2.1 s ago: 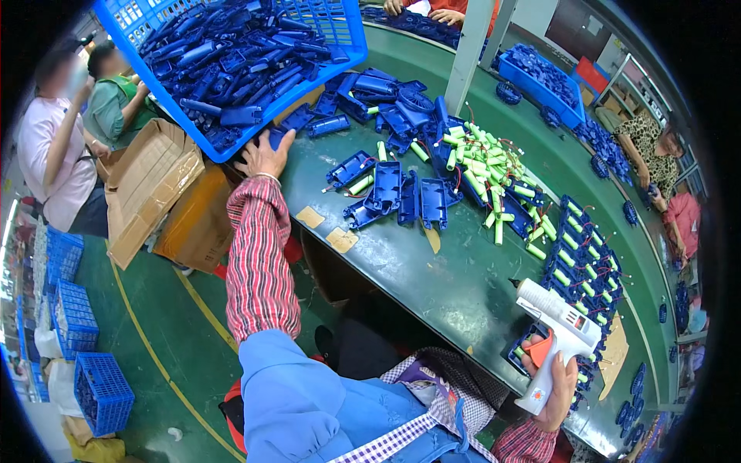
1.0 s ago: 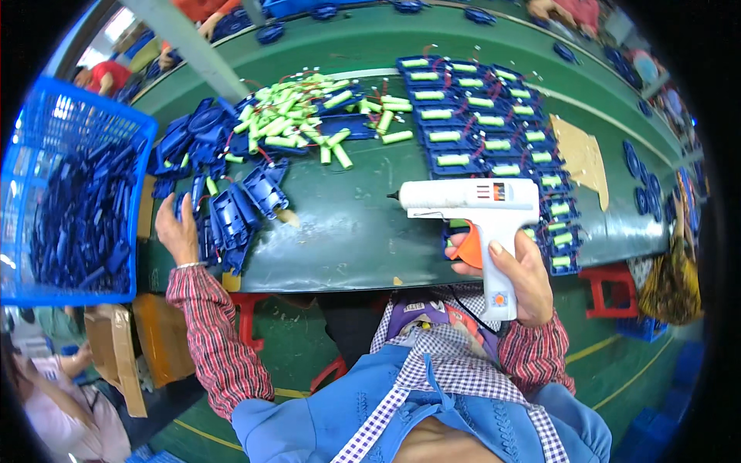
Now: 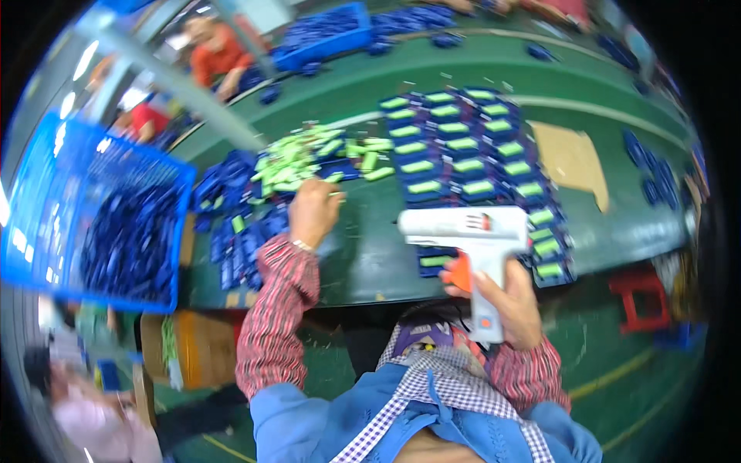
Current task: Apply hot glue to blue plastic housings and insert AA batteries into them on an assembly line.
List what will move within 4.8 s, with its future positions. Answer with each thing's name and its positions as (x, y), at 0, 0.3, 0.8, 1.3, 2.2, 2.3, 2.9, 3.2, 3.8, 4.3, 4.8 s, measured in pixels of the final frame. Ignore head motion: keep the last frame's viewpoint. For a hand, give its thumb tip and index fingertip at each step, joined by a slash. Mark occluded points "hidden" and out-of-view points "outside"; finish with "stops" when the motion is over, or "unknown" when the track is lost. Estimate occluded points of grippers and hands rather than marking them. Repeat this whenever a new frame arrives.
white hot glue gun: (478, 241) (489, 221) (427, 212) (412, 236) (380, 297) (381, 297) (381, 298) (387, 298) (384, 274) (408, 289) (392, 269)
translucent glue stick: hidden hidden hidden (137, 348) (651, 152) (653, 157) (672, 163) (664, 130) (524, 182) (553, 168) (495, 171)
left hand: (344, 194)/(338, 192) (238, 219)/(236, 221) (183, 360)/(178, 362) (121, 354)/(121, 345) (652, 161)/(617, 164) (657, 164)/(622, 166) (671, 176)/(636, 181) (660, 148)/(635, 160) (604, 171)/(592, 184) (551, 190)/(539, 178) (516, 187)/(515, 178)
right hand: (480, 276)/(473, 250) (499, 247)/(488, 227) (438, 235)/(434, 216) (421, 266)/(414, 239) (358, 310)/(358, 285) (358, 310)/(359, 284) (365, 312)/(364, 282) (370, 311)/(373, 283) (376, 310)/(382, 285) (384, 294)/(382, 272) (385, 299)/(385, 278)

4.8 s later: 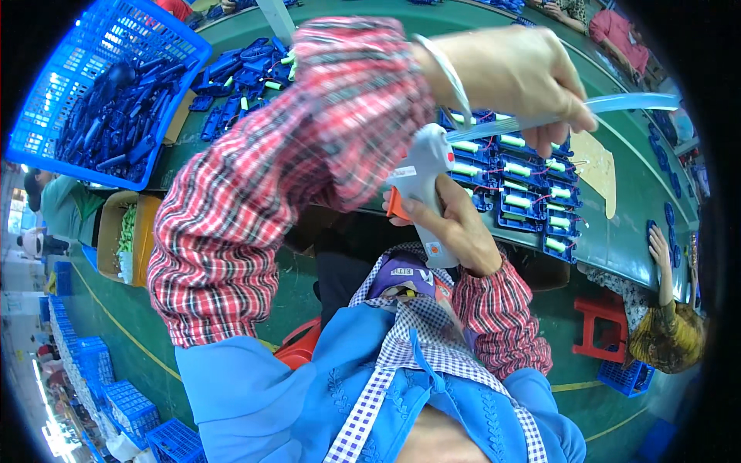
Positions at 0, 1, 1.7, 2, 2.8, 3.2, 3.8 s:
white hot glue gun: (421, 176) (446, 183) (472, 175) (489, 147) (493, 162) (485, 165) (495, 175)
translucent glue stick: (567, 112) (559, 122) (560, 113) (603, 136) (604, 155) (596, 157) (604, 173)
blue plastic housing: hidden hidden hidden hidden hidden (306, 113) (336, 123)
blue plastic housing: hidden hidden hidden hidden hidden (334, 120) (357, 163)
left hand: (585, 130)/(579, 128) (506, 149)/(498, 136) (478, 119)/(477, 99) (268, 103)/(273, 95) (293, 139)/(300, 111) (346, 147)/(342, 123) (363, 184)/(343, 169)
right hand: (408, 202)/(407, 185) (434, 201)/(441, 191) (455, 191)/(459, 170) (488, 179)/(485, 151) (492, 192)/(489, 166) (485, 195)/(480, 171) (493, 203)/(488, 180)

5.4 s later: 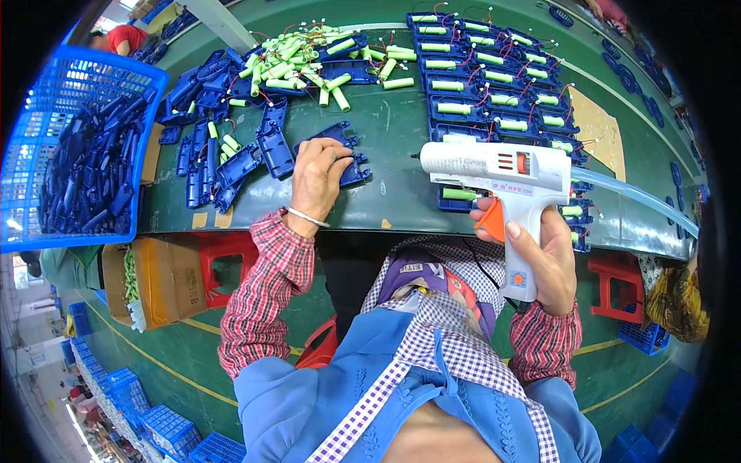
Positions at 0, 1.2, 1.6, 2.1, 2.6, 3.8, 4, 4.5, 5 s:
white hot glue gun: hidden (522, 186) (520, 191) (522, 191) (524, 191) (531, 193) (502, 176) (408, 128) (433, 126)
translucent glue stick: hidden (633, 203) (634, 206) (636, 209) (638, 212) (653, 223) (639, 193) (564, 80) (577, 89)
blue plastic housing: (328, 139) (350, 140) stops
blue plastic housing: (351, 171) (337, 163) (332, 157) (356, 167) stops
green battery with wire: hidden hidden hidden hidden hidden (395, 56) (289, 155) (288, 202) (285, 201)
left hand: (345, 160)/(345, 151) (347, 200)/(348, 197) (342, 183)/(341, 179) (335, 219)/(353, 191) (339, 196)/(341, 174) (381, 72)/(381, 58) (289, 167)/(284, 159) (302, 203)/(284, 193) (297, 209)/(287, 194)

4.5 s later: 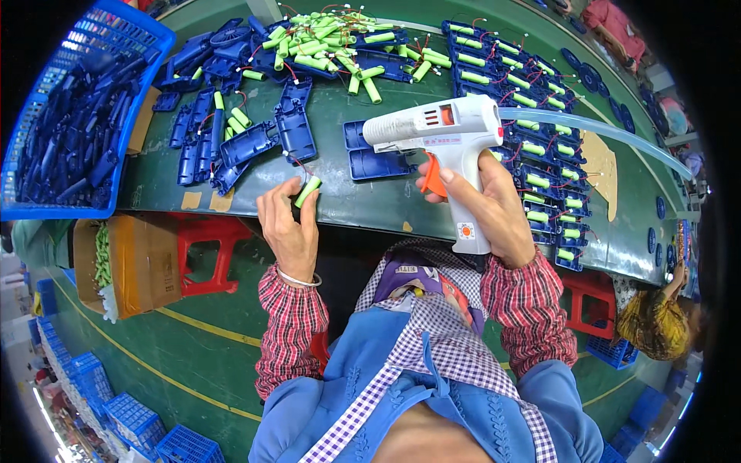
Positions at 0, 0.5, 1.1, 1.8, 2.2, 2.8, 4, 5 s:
white hot glue gun: (449, 135) (473, 138) (475, 145) (475, 141) (468, 133) (469, 146) (459, 171) (461, 176)
translucent glue stick: (602, 128) (611, 139) (609, 151) (608, 147) (607, 131) (610, 148) (602, 164) (602, 169)
green battery with wire: (308, 191) (304, 190) (351, 126) (373, 130) (373, 132) (366, 132) stops
green battery with wire: hidden hidden hidden hidden hidden hidden (296, 178) (312, 154)
left hand: (313, 194)/(296, 180) (306, 199)/(298, 182) (343, 135)/(335, 125) (366, 135)/(361, 125) (363, 132)/(362, 122) (363, 120)/(356, 111) (289, 180)/(285, 182) (315, 166)/(316, 151)
right hand: (445, 169)/(439, 154) (467, 168)/(461, 156) (472, 174)/(464, 163) (472, 169)/(464, 159) (462, 164)/(461, 152) (465, 179)/(460, 169) (456, 207)/(450, 191) (457, 212)/(451, 189)

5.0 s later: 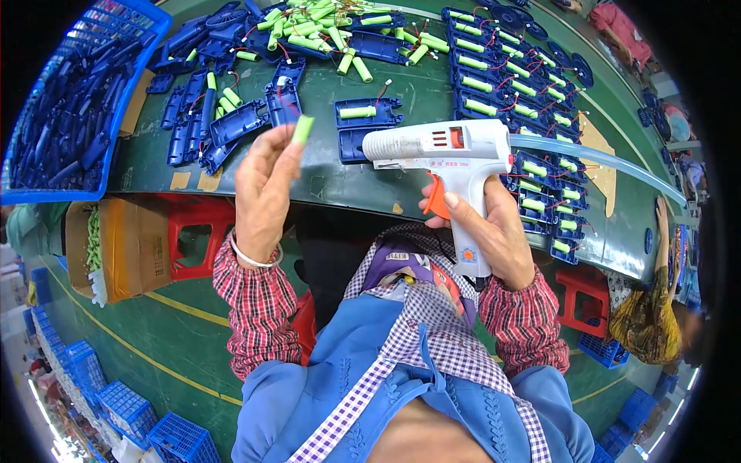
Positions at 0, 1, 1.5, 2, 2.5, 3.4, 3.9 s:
white hot glue gun: (454, 157) (450, 145) (447, 150) (475, 153) (477, 161) (471, 150) (473, 162)
translucent glue stick: (602, 157) (621, 157) (598, 147) (613, 158) (612, 170) (615, 159) (616, 171)
green battery with wire: (301, 132) (634, 192) (263, 80) (285, 165) (337, 134) (366, 142) (365, 141)
left hand: (303, 144)/(305, 129) (607, 195)/(605, 164) (270, 102)/(265, 103) (284, 175)/(275, 170) (327, 143)/(323, 129) (358, 143)/(356, 131) (358, 142)/(355, 129)
right hand: (449, 193)/(444, 171) (451, 190)/(452, 170) (442, 189)/(440, 171) (469, 189)/(464, 172) (472, 197)/(465, 180) (467, 186)/(465, 166) (470, 199)/(467, 182)

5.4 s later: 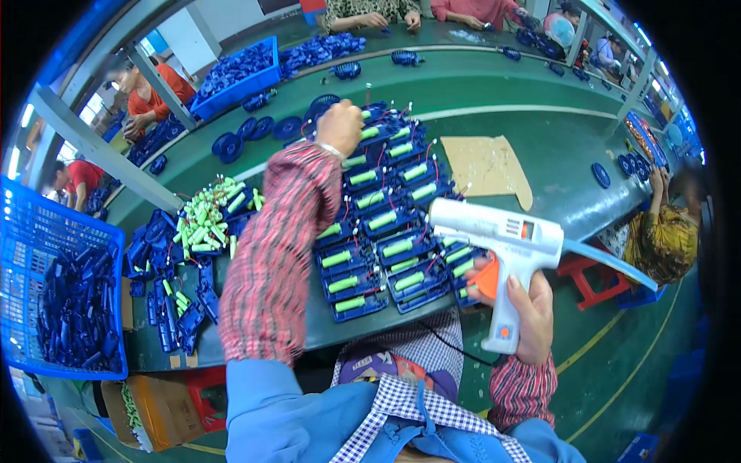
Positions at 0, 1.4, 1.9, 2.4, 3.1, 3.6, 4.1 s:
white hot glue gun: (507, 244) (403, 272) (391, 278) (352, 282) (282, 286) (290, 281) (334, 332)
translucent glue stick: (611, 262) (524, 243) (514, 247) (468, 236) (338, 192) (352, 196) (342, 174)
blue plastic housing: (370, 112) (294, 148) (294, 148) (294, 148) (294, 148) (294, 148) hidden
blue plastic housing: (373, 133) (299, 161) (299, 161) (299, 161) (299, 161) (299, 161) hidden
green battery with wire: (364, 115) (289, 150) (289, 150) (289, 150) (289, 150) (289, 150) hidden
green battery with wire: (368, 133) (295, 161) (295, 161) (295, 161) (295, 161) (295, 161) hidden
blue plastic housing: (212, 303) (212, 303) (245, 300) (248, 297) (248, 297) (248, 297) hidden
blue plastic housing: hidden (182, 307) (253, 319) (253, 323) (253, 323) (253, 323) hidden
green battery with wire: hidden (234, 247) (234, 247) (240, 242) (221, 314) (206, 303) (342, 233)
left hand: (360, 126)/(354, 125) (199, 312)/(197, 314) (257, 311)/(252, 309) (254, 244)/(243, 259) (230, 312)/(222, 314) (211, 305)/(209, 297) (321, 255)/(331, 239)
right hand: (511, 275)/(502, 247) (411, 308)/(407, 273) (398, 315)/(397, 278) (363, 317)/(359, 281) (287, 312)/(287, 295) (294, 313)/(297, 290) (301, 320)/(303, 294)

